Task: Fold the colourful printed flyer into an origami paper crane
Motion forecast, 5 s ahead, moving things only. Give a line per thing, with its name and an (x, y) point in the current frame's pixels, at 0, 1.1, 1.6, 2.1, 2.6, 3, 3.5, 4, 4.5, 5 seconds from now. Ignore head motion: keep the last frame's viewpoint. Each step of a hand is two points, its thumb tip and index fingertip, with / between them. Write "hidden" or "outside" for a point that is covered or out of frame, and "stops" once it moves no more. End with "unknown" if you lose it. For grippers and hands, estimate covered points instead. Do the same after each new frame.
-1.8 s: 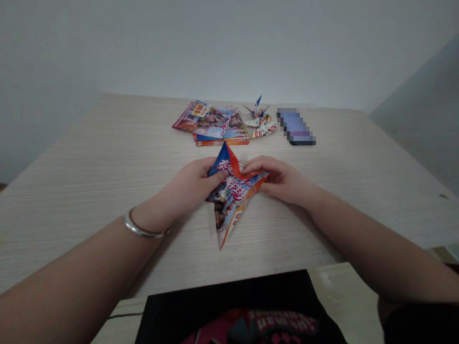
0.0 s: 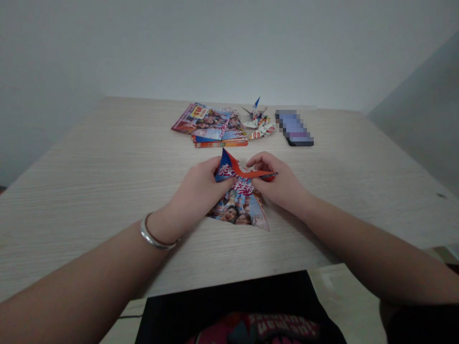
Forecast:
colourful folded flyer paper: (240, 191) (246, 189) (244, 196) (233, 214) (233, 214) (233, 210) (241, 204) (244, 204) (238, 199) (234, 196)
left hand: (235, 178)/(236, 170) (243, 174)/(238, 183) (238, 169)/(234, 178) (239, 174)/(235, 182) (238, 175)/(236, 184) (239, 177)/(235, 187) (245, 176)/(245, 183) (252, 178)/(253, 171) (251, 191)/(225, 145) (254, 187)/(244, 160)
right hand: (251, 181)/(249, 171) (257, 170)/(251, 162) (258, 171)/(245, 171) (254, 197)/(235, 190) (253, 229)/(237, 207) (250, 200)/(245, 190) (245, 187)/(255, 183) (252, 175)/(257, 181) (255, 180)/(249, 174) (247, 180)/(247, 181)

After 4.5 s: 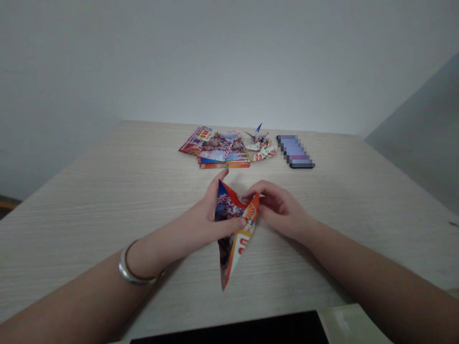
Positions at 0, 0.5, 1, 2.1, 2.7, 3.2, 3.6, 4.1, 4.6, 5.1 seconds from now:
colourful folded flyer paper: (235, 227) (231, 223) (233, 195) (234, 203) (229, 206) (236, 197) stops
left hand: (248, 219)/(226, 171) (250, 216)/(242, 186) (239, 213)/(227, 193) (235, 206)/(238, 192) (242, 213)/(239, 186) (240, 207)/(239, 184) (239, 206)/(239, 190) (237, 205)/(233, 193) (233, 198)/(236, 194) (234, 196)/(233, 205)
right hand: (252, 208)/(246, 202) (244, 207)/(244, 208) (248, 205)/(247, 203) (248, 207)/(248, 203) (242, 208)/(240, 198) (247, 204)/(243, 193) (241, 208)/(240, 195) (248, 200)/(242, 191) (245, 199)/(241, 188) (243, 201)/(239, 190)

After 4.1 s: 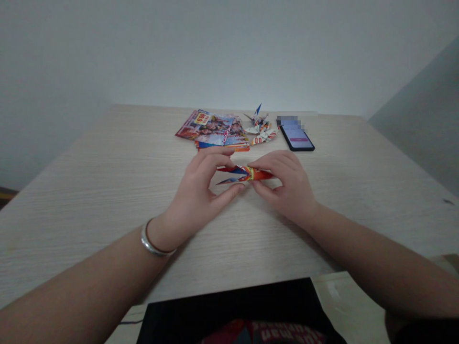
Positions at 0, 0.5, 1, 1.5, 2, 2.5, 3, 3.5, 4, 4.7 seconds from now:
colourful folded flyer paper: (244, 174) (244, 172) (243, 174) (242, 172) (244, 176) (245, 178) (245, 181) stops
left hand: (242, 183)/(237, 171) (237, 177)/(240, 173) (238, 174)/(237, 184) (234, 174)/(231, 179) (236, 179)/(239, 170) (239, 181)/(243, 177) (240, 182)/(241, 182) (239, 181)/(242, 180) (242, 183)/(242, 185) (240, 182)/(240, 186)
right hand: (252, 179)/(246, 170) (249, 178)/(245, 166) (247, 180)/(243, 169) (249, 181)/(243, 170) (248, 186)/(245, 171) (248, 184)/(244, 176) (245, 188)/(243, 179) (249, 182)/(246, 178) (250, 182)/(246, 182) (248, 183)/(246, 183)

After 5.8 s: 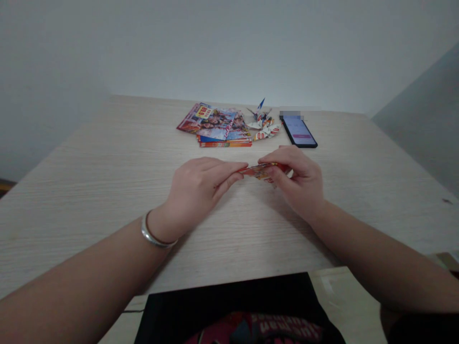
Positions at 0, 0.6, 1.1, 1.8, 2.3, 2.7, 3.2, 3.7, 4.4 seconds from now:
colourful folded flyer paper: (255, 172) (254, 175) (250, 175) (249, 178) (250, 178) (250, 178) (250, 176) (248, 156) (249, 151)
left hand: (243, 176)/(244, 168) (245, 178)/(238, 180) (243, 182)/(239, 182) (243, 178)/(242, 181) (243, 178)/(240, 184) (240, 177)/(238, 183) (238, 174)/(238, 180) (225, 161)/(227, 158) (232, 167)/(222, 150)
right hand: (265, 167)/(256, 166) (259, 171)/(254, 172) (256, 175)/(252, 179) (251, 177)/(250, 179) (253, 179)/(255, 181) (259, 177)/(260, 180) (260, 176)/(261, 177) (268, 158)/(272, 150) (261, 162)/(271, 168)

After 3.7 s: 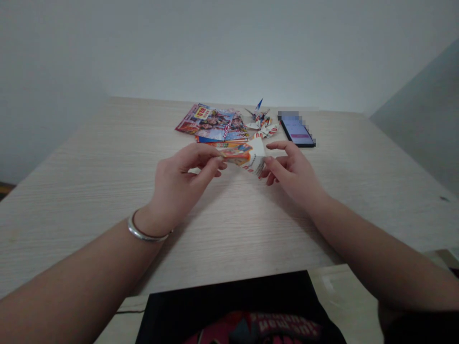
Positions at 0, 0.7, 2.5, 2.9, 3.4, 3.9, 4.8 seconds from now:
colourful folded flyer paper: (242, 156) (244, 150) (237, 163) (236, 170) (232, 177) (229, 179) (230, 191)
left hand: (219, 161)/(222, 158) (226, 167)/(216, 150) (232, 175)/(230, 161) (229, 166)/(234, 148) (228, 176)/(234, 160) (221, 164)/(220, 160) (227, 178)/(229, 177)
right hand: (262, 158)/(266, 150) (255, 161)/(266, 167) (249, 174)/(246, 163) (247, 182)/(246, 178) (243, 198)/(247, 189) (244, 196)/(243, 192) (241, 205)/(241, 204)

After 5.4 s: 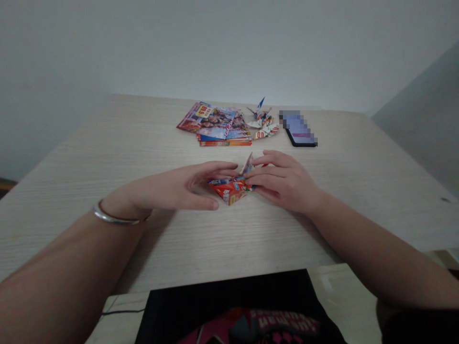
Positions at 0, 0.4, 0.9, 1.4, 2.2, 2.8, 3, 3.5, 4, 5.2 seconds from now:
colourful folded flyer paper: (236, 183) (242, 178) (241, 178) (244, 167) (245, 155) (247, 156) (247, 158) (245, 158) (243, 159) (240, 182)
left hand: (224, 203)/(234, 171) (234, 188)/(240, 177) (225, 184)/(233, 173) (230, 183)/(237, 161) (233, 169)/(235, 146) (232, 164)/(239, 163) (237, 166)/(240, 166) (238, 168)/(238, 160) (234, 168)/(239, 164) (221, 189)/(224, 194)
right hand: (254, 188)/(245, 186) (258, 177)/(250, 175) (247, 197)/(241, 172) (249, 182)/(244, 171) (252, 171)/(243, 158) (251, 164)/(246, 159) (251, 166)/(247, 164) (246, 166)/(255, 165) (247, 164)/(251, 166) (254, 180)/(252, 179)

